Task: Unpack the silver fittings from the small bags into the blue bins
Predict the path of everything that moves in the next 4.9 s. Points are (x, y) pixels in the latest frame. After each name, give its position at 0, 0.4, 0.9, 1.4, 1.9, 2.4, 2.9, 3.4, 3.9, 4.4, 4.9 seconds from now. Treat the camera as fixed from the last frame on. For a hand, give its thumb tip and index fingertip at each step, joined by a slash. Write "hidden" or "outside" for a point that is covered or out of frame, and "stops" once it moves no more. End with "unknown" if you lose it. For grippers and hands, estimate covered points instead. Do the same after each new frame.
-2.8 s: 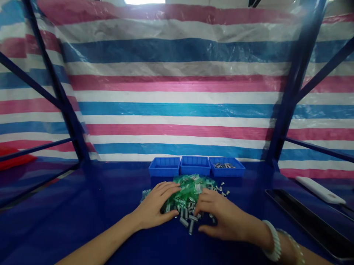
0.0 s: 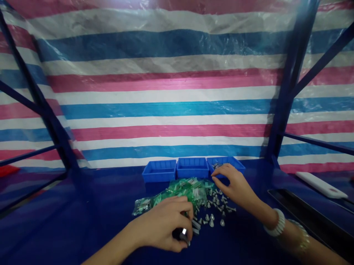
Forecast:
silver coupling nut: hidden (192, 206) (196, 197) (202, 191) (227, 166) (221, 167) hidden hidden hidden hidden hidden
silver coupling nut: hidden hidden hidden hidden hidden hidden (194, 213) (200, 212) (210, 180) hidden hidden
left hand: (187, 251)/(192, 246) (195, 211)/(198, 210) (192, 206)/(196, 193) (191, 210)/(196, 191) (189, 210)/(200, 206) (204, 236)/(200, 228) (196, 214)/(200, 212) (200, 233)/(204, 201) (190, 219)/(199, 195) (189, 226)/(184, 221) (188, 233)/(188, 229)
right hand: (214, 177)/(211, 179) (200, 194)/(204, 208) (199, 201)/(198, 200) (202, 199)/(201, 195) (225, 165)/(222, 159) (224, 169)/(217, 167) (197, 213)/(197, 215) (203, 213)/(196, 208) (210, 182)/(209, 179) (223, 172)/(220, 170) (208, 192)/(208, 197)

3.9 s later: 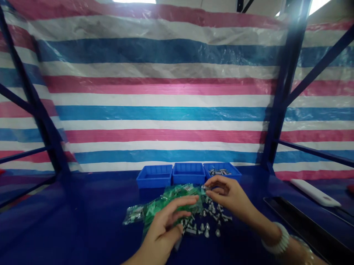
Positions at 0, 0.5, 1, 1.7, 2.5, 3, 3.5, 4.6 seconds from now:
silver coupling nut: hidden hidden (183, 240) (195, 225) (197, 209) (220, 171) hidden hidden
silver coupling nut: (191, 231) (191, 231) (191, 231) (191, 231) (191, 231) (191, 231) hidden (196, 222)
left hand: (185, 229)/(195, 203) (184, 237)/(179, 231) (182, 244)/(183, 240) (191, 233)/(196, 226) (187, 219)/(191, 217) (179, 215)/(190, 218) (190, 231)/(196, 235) (194, 230)/(197, 226)
right hand: (207, 189)/(206, 186) (219, 179)/(217, 177) (204, 200)/(204, 205) (197, 226)/(191, 226) (193, 219)/(196, 209) (218, 170)/(219, 162) (210, 180)/(207, 176) (200, 222)/(193, 223)

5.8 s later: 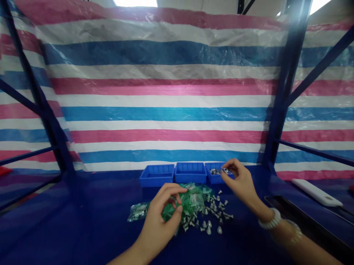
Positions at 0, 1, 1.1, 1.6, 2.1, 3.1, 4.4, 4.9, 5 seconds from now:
silver coupling nut: hidden hidden (181, 233) (199, 208) (196, 203) (221, 170) hidden hidden hidden
left hand: (180, 206)/(189, 195) (171, 200)/(176, 192) (174, 202)/(179, 195) (193, 221)/(196, 210) (190, 223)/(193, 199) (171, 192)/(177, 190) (186, 215)/(196, 212) (184, 224)/(189, 203) (182, 224)/(188, 202)
right hand: (221, 173)/(223, 170) (177, 239)/(176, 243) (184, 233)/(180, 235) (197, 211)/(196, 208) (200, 210)/(199, 205) (223, 171)/(220, 166) (193, 207)/(193, 213) (198, 217)/(192, 214) (198, 213)/(197, 208)

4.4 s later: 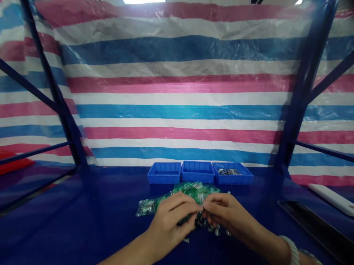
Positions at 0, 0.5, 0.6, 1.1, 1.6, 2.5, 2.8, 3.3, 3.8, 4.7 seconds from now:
silver coupling nut: (201, 208) (203, 212) (206, 204) (211, 203) hidden hidden hidden hidden hidden hidden
small clear bag of fittings: (147, 207) (147, 207) (147, 207) (147, 207) (147, 207) (141, 199) (144, 199) stops
heap of small green bags: (187, 191) (187, 191) (187, 191) (187, 191) (187, 191) (184, 207) (186, 204) (190, 198) (191, 198) (188, 198)
left hand: (194, 213)/(205, 211) (192, 222)/(197, 201) (190, 221)/(196, 201) (192, 224)/(209, 215) (186, 211)/(199, 194) (180, 193)/(190, 186) (189, 212)/(193, 190) (190, 206)/(192, 192) (188, 204)/(192, 189) (171, 181)/(176, 172)
right hand: (201, 206)/(202, 211) (207, 216)/(202, 213) (207, 212)/(206, 207) (203, 206)/(207, 200) (229, 165)/(228, 162) (209, 214)/(193, 204) (200, 195)/(195, 196) (209, 177)/(203, 179) (207, 192)/(199, 191) (211, 174)/(205, 174)

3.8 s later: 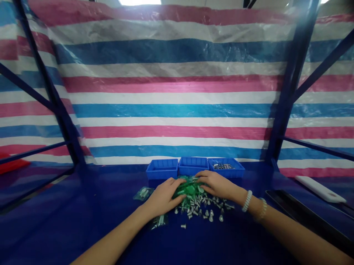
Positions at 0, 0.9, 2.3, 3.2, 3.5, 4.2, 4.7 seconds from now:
short silver bolt: hidden hidden (217, 177) (200, 195) (200, 197) (195, 163) hidden
left hand: (185, 196)/(188, 183) (169, 177)/(173, 168) (195, 192)/(198, 187) (202, 200)/(199, 201) (196, 203)/(199, 204) (193, 167)/(195, 168) (194, 185)/(204, 189)
right hand: (202, 185)/(195, 185) (206, 169)/(200, 169) (217, 179)/(215, 179) (203, 205)/(199, 195) (202, 201)/(199, 203) (215, 177)/(210, 174) (238, 205)/(231, 200)

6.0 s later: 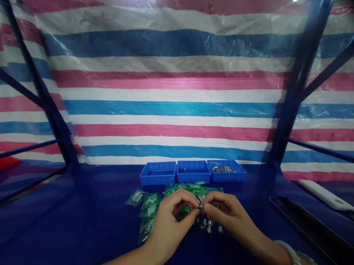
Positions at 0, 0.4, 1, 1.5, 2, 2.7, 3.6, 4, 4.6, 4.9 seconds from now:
short silver bolt: (201, 207) (199, 208) (196, 169) (204, 170) stops
short silver bolt: hidden hidden hidden (206, 209) (204, 200) (193, 163) (188, 170) stops
short silver bolt: hidden hidden hidden (209, 229) (209, 229) (209, 229) (211, 230) (207, 203) (205, 203) (207, 207)
left hand: (199, 210)/(199, 210) (202, 211)/(198, 203) (193, 165)/(200, 160) (200, 196)/(201, 199) (206, 206)/(205, 205) (192, 168)/(196, 164) (194, 202)/(201, 194) (209, 215)/(211, 202) (207, 207)/(207, 202) (207, 208)/(209, 205)
right hand: (202, 205)/(203, 212) (205, 209)/(202, 214) (216, 214)/(207, 215) (212, 209)/(207, 209) (208, 202)/(207, 204) (213, 197)/(208, 193) (216, 225)/(211, 233) (211, 205)/(210, 204) (206, 204)/(206, 206) (207, 207)/(203, 216)

